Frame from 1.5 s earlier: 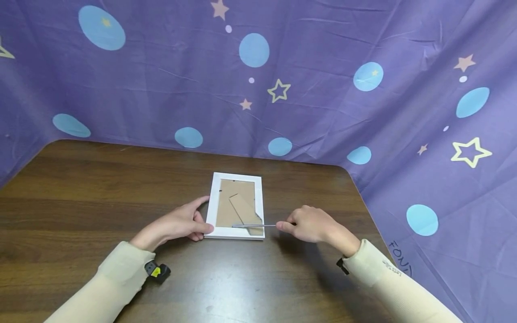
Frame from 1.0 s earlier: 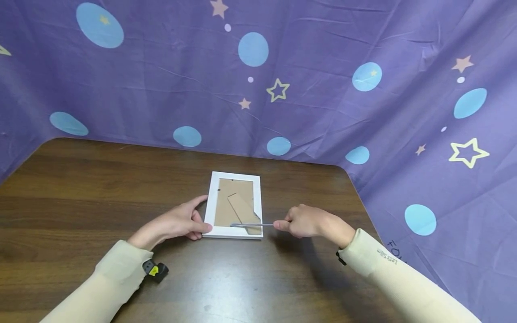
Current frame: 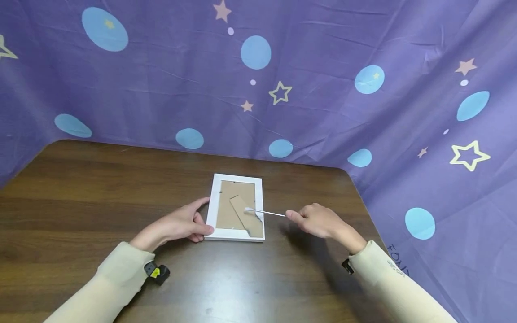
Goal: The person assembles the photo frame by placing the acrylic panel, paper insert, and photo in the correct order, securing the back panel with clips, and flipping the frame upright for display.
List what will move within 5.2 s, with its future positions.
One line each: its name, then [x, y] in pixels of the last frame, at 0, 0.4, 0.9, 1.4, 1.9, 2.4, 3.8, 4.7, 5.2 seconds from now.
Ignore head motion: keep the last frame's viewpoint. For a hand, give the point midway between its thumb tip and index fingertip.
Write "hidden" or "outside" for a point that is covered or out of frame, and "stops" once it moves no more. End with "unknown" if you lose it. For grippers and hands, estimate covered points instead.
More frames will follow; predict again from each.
screwdriver with black and yellow handle: [288, 216] [297, 209] [295, 209] [295, 209] [295, 207] [293, 209] [293, 198] [293, 207] [293, 204]
right hand: [290, 222] [298, 214] [297, 214] [297, 213] [297, 212] [296, 214] [292, 201] [295, 211] [295, 209]

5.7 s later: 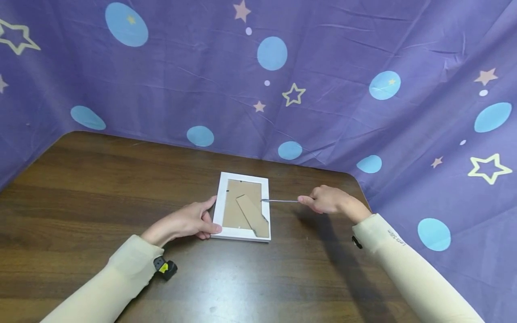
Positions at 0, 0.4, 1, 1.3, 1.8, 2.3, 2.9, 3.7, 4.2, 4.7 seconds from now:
screwdriver with black and yellow handle: [301, 201] [298, 192] [286, 183] [283, 184] [304, 199] [301, 207] [300, 209] [297, 206] [299, 201] [300, 201]
right hand: [302, 205] [295, 193] [282, 184] [282, 183] [302, 203] [303, 212] [301, 214] [299, 211] [299, 205] [298, 204]

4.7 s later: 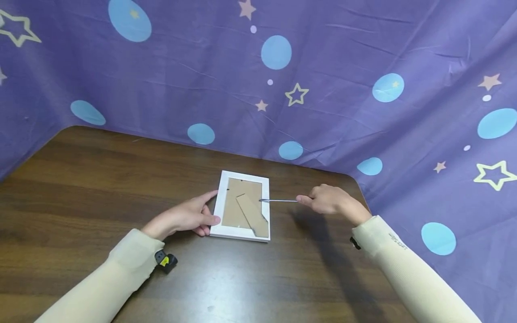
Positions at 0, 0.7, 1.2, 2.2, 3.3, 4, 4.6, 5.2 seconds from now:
screwdriver with black and yellow handle: [301, 201] [299, 200] [301, 206] [312, 196] stops
right hand: [299, 204] [297, 202] [299, 207] [309, 201] [307, 194] [259, 207] [255, 211] [252, 207]

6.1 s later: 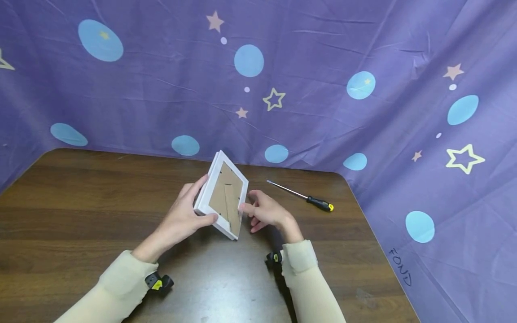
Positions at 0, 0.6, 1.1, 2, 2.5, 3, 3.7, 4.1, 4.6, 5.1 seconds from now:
white photo frame: [224, 195] [222, 195] [227, 195] [240, 199] [240, 205] [239, 208] [236, 209] [234, 209] stops
left hand: [205, 195] [208, 193] [215, 196] [230, 224] [226, 230] [213, 219] [207, 224] [206, 223] stops
right hand: [239, 198] [246, 176] [249, 173] [253, 174] [254, 181] [255, 183] [253, 188] [250, 192] [249, 197] [249, 199]

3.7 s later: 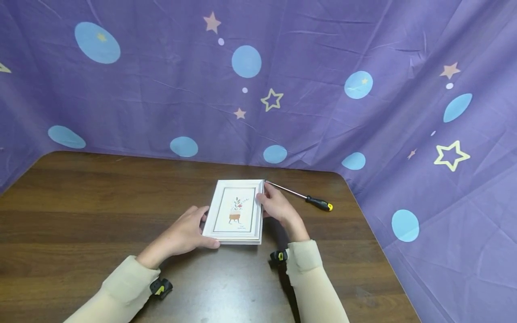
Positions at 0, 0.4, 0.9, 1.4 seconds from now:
right hand: [252, 188] [250, 192] [248, 198] [248, 199]

